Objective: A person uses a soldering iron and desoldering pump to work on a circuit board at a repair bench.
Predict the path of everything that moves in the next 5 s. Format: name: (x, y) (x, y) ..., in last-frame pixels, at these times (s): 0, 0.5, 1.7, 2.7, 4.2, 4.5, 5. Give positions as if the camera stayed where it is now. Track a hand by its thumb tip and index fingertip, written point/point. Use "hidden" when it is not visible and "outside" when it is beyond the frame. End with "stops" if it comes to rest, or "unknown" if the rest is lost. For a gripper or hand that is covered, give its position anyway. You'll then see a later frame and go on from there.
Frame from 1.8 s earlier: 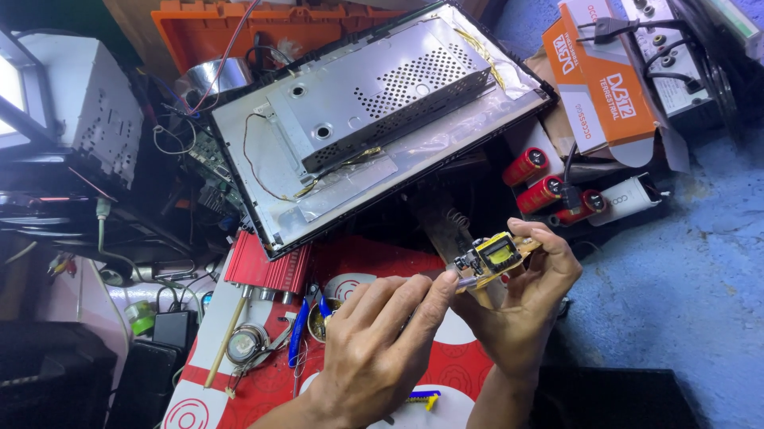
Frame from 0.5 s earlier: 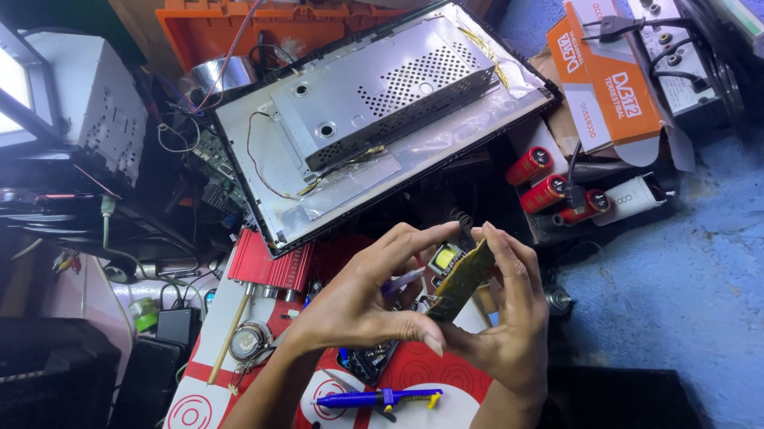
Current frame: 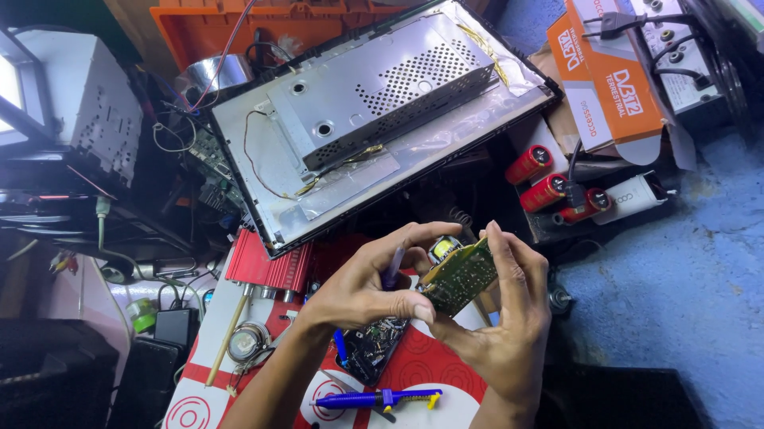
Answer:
green circuit board with yellow transformer: (458, 275) (465, 276) (475, 292) (494, 289) (500, 286) (492, 284) (487, 284)
small screwdriver with translucent handle: (393, 268) (390, 257) (401, 269) (410, 292) (432, 323) (431, 313) (421, 313)
left hand: (433, 310)/(458, 232) (431, 286)/(462, 230) (441, 272)/(468, 247) (458, 274)/(455, 253) (435, 275)/(454, 272) (433, 274)/(449, 267) (441, 271)/(435, 274)
right hand: (421, 308)/(496, 231) (444, 308)/(508, 247) (471, 310)/(513, 268) (496, 293)/(503, 251) (499, 293)/(499, 262) (488, 293)/(486, 266) (482, 296)/(485, 269)

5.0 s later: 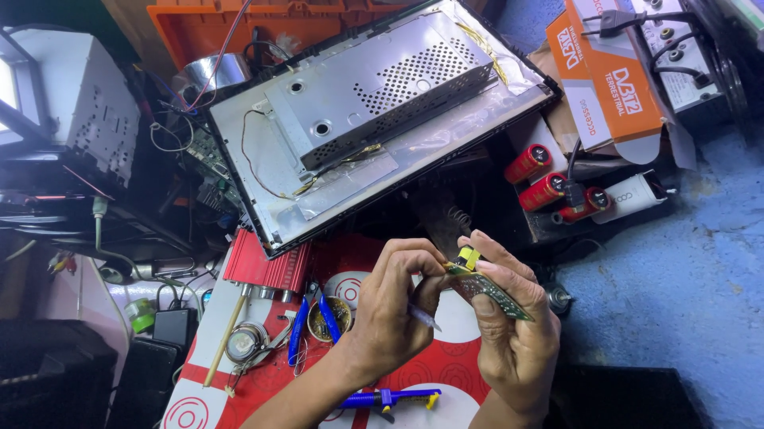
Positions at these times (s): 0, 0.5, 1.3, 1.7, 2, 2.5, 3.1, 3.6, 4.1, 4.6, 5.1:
green circuit board with yellow transformer: (487, 286) (491, 287) (477, 299) (478, 301) (478, 300) (508, 297) (506, 300) (502, 299) (498, 304) (510, 301) (510, 301)
small screwdriver with translucent handle: (420, 315) (419, 315) (421, 303) (416, 291) (416, 299) (404, 287) (413, 314) (438, 337) (442, 342) (416, 311) (410, 305)
left hand: (440, 272)/(434, 276) (445, 271)/(442, 263) (438, 270)/(437, 274) (440, 274)/(436, 283) (435, 273)/(432, 285) (444, 270)/(442, 265) (446, 284)/(456, 277) (444, 288)/(454, 272) (451, 291)/(450, 282) (447, 284)/(453, 280) (450, 284)/(461, 286)
right hand: (481, 297)/(484, 270) (486, 299)/(495, 256) (471, 335)/(477, 259) (482, 339)/(480, 255) (476, 339)/(477, 256) (544, 322)/(507, 245) (566, 326)/(496, 250) (544, 329)/(492, 252) (535, 329)/(489, 255) (559, 312)/(496, 248) (556, 307)/(494, 249)

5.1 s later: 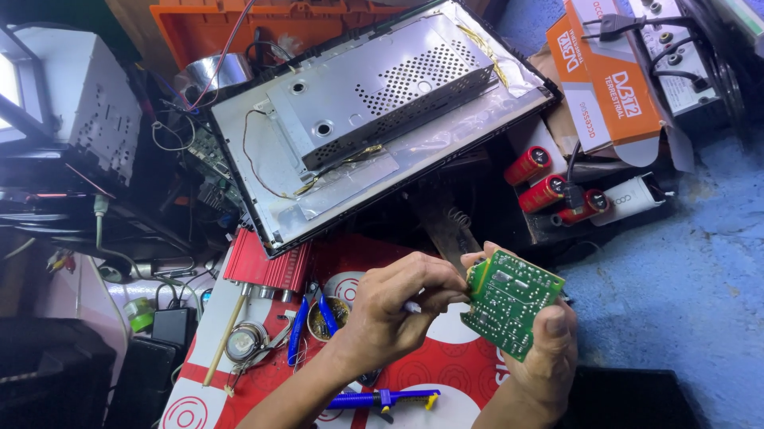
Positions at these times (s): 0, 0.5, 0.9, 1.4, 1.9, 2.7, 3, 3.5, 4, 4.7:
green circuit board with yellow transformer: (511, 303) (504, 306) (511, 305) (516, 304) (515, 299) (500, 305) (487, 304) (504, 303) (524, 292) (529, 306)
small screwdriver with translucent handle: (412, 306) (423, 309) (417, 307) (409, 309) (401, 298) (410, 314) (414, 323) (405, 310) (463, 274) (463, 283)
left hand: (452, 286)/(463, 288) (449, 283)/(450, 292) (451, 285)/(455, 287) (459, 295)/(446, 297) (435, 293)/(447, 293) (454, 284)/(453, 281) (449, 280)/(447, 277) (449, 287)/(456, 284) (450, 284)/(451, 280) (454, 293)/(462, 274)
right hand: (556, 309)/(494, 251) (545, 320)/(489, 258) (559, 322)/(498, 253) (572, 311)/(497, 249) (568, 303)/(496, 246) (559, 337)/(486, 247) (536, 348)/(476, 255) (577, 308)/(483, 252) (605, 294)/(518, 232) (607, 308)/(504, 247)

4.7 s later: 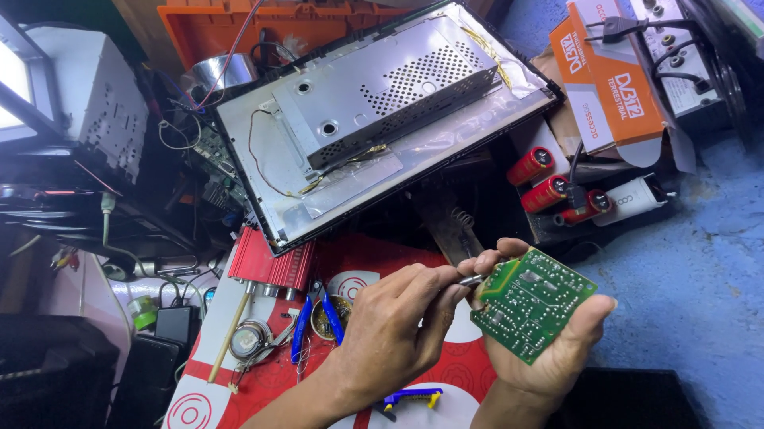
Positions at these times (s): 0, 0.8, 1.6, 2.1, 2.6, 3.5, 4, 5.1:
green circuit board with yellow transformer: (531, 304) (533, 306) (534, 310) (524, 318) (526, 323) (519, 320) (523, 319) (526, 317)
left hand: (457, 291)/(465, 272) (461, 290)/(470, 274) (464, 289)/(472, 275) (470, 298)/(462, 287) (468, 302)/(462, 296) (467, 292)/(465, 283) (467, 289)/(470, 270) (462, 288)/(473, 272)
right hand: (609, 306)/(506, 245) (607, 306)/(505, 249) (605, 312)/(508, 254) (592, 309)/(493, 269) (598, 311)/(486, 278) (582, 335)/(498, 264) (588, 330)/(497, 269) (599, 313)/(498, 269)

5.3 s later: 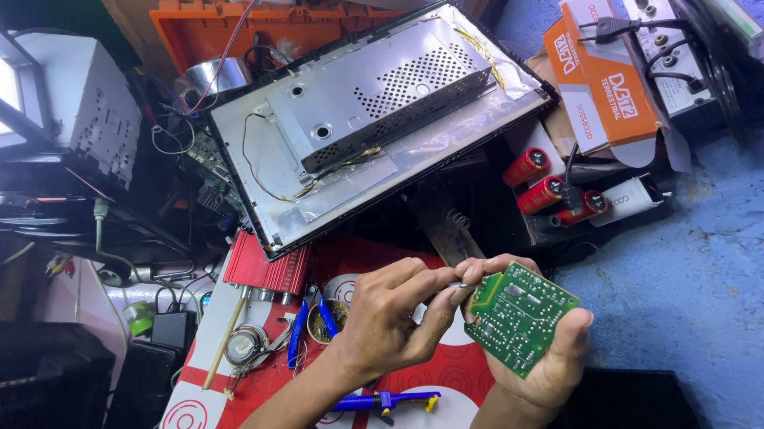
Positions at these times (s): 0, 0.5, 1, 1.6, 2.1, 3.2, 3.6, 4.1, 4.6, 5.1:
green circuit board with yellow transformer: (519, 318) (517, 319) (513, 316) (501, 315) (494, 313) (505, 312) (498, 317) (503, 323) stops
left hand: (456, 289)/(467, 273) (452, 289)/(459, 281) (449, 289)/(454, 284) (453, 286)/(444, 287) (454, 286)/(439, 302) (446, 289)/(441, 297) stops
right hand: (588, 317)/(493, 269) (589, 317)/(489, 269) (582, 315)/(487, 268) (561, 308)/(474, 268) (552, 296)/(467, 266) (576, 284)/(477, 259) (565, 307)/(473, 267) (567, 320)/(476, 274) (571, 312)/(472, 277) (573, 308)/(471, 275)

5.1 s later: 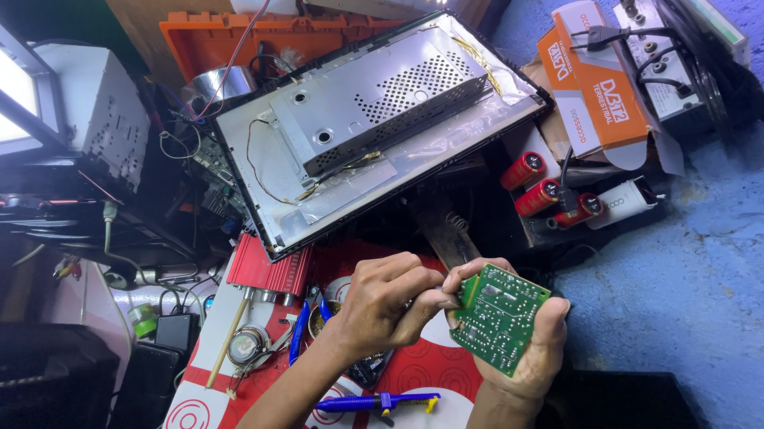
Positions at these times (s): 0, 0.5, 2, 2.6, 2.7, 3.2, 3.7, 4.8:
green circuit board with yellow transformer: (499, 318) (506, 315) (502, 295) (501, 296) (501, 299) (498, 285) (500, 285) (475, 285)
small screwdriver with translucent handle: hidden (445, 287) (453, 275) (455, 273) (455, 273) (450, 269) (451, 270) (407, 294)
left hand: (450, 293)/(441, 290) (448, 289)/(452, 275) (442, 289)/(451, 248) (446, 290)/(456, 250) (451, 291)/(454, 253) (442, 283)/(445, 245) (443, 285)/(446, 245) (436, 267)/(440, 265)
right hand: (565, 304)/(468, 273) (576, 305)/(473, 269) (460, 278)/(484, 256) (463, 275)/(485, 262) (463, 277)/(487, 264) (456, 273)/(484, 246) (464, 275)/(488, 247) (528, 286)/(473, 245)

